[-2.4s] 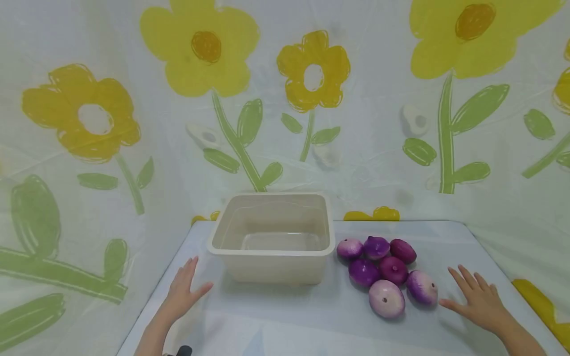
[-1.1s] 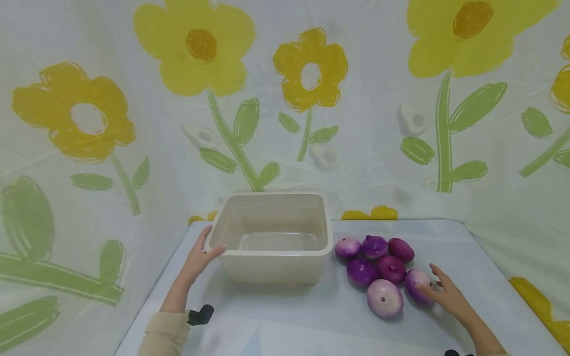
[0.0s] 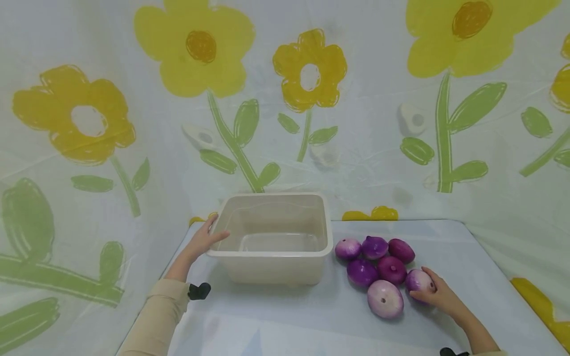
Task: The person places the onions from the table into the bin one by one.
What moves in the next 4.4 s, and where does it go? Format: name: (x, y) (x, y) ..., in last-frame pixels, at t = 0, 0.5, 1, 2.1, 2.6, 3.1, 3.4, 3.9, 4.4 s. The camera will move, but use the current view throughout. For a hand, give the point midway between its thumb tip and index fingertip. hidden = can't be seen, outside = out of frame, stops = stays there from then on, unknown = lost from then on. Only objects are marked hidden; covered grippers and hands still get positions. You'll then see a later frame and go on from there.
purple and white onion: (420, 285) (426, 281) (431, 254) (358, 191) (315, 199) (290, 210) (307, 244) stops
right hand: (419, 281) (426, 278) (431, 250) (356, 188) (312, 197) (286, 209) (281, 213) (302, 205) (353, 223)

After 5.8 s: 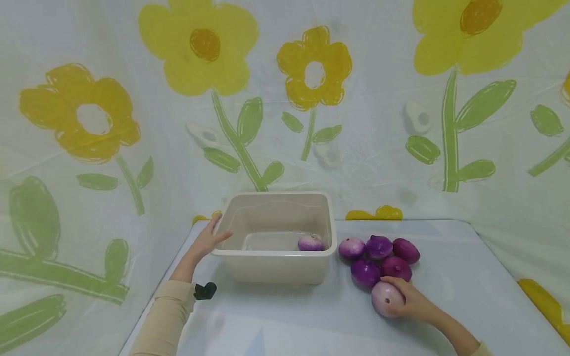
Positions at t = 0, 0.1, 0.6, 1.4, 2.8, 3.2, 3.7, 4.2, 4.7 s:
large pale pink onion: (388, 299) (388, 299) (389, 300) (394, 282) (379, 204) (364, 193) (324, 193) (296, 199) (275, 247)
right hand: (384, 295) (384, 295) (385, 295) (389, 277) (375, 201) (359, 190) (319, 188) (290, 193) (284, 195)

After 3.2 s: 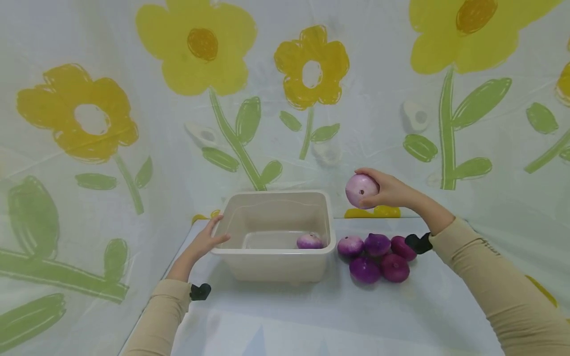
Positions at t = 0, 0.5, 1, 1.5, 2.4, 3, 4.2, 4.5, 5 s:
large pale pink onion: (362, 191) (322, 191) (294, 198) (273, 246) stops
right hand: (357, 188) (317, 187) (289, 192) (282, 193) (347, 204) (382, 237) (392, 267) stops

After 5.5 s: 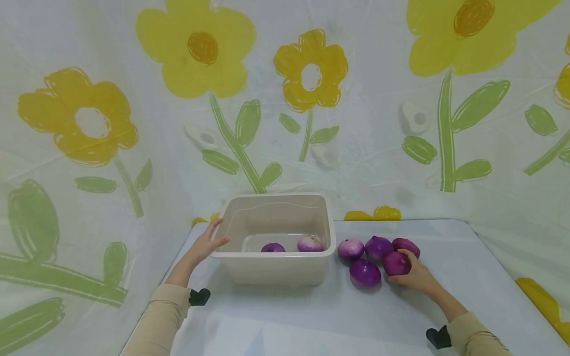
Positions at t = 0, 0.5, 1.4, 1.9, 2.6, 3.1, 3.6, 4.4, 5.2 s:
dark magenta onion: (396, 263) (397, 256) (388, 225) (366, 206) (324, 199) (301, 203) (289, 201) hidden hidden
right hand: (394, 265) (394, 257) (385, 225) (363, 206) (321, 199) (297, 203) (286, 201) (310, 190) (360, 242)

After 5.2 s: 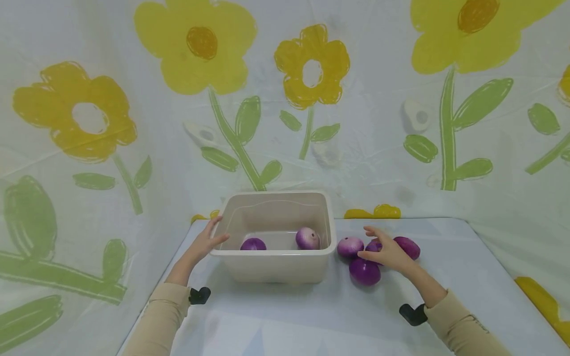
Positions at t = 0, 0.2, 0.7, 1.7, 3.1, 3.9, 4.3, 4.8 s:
glossy purple onion: (364, 272) (364, 272) (360, 272) (360, 270) (367, 225) (353, 200) (339, 190) (314, 187)
right hand: (360, 240) (359, 257) (357, 272) (358, 273) (364, 224) (350, 199) (337, 188) (312, 186)

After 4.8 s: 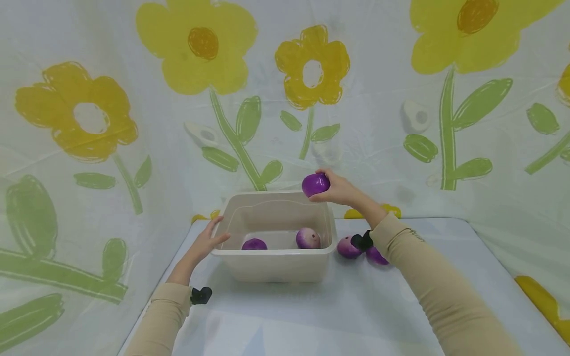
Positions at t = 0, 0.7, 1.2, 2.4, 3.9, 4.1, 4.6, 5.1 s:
glossy purple onion: (315, 185) (288, 185) (269, 233) stops
small lilac and white onion: (348, 247) (348, 247) (348, 247) (348, 247) (348, 251) (350, 250) (356, 237) (363, 226)
right hand: (313, 185) (285, 185) (284, 186) (349, 227) (345, 250) (348, 248) (355, 234) (362, 221)

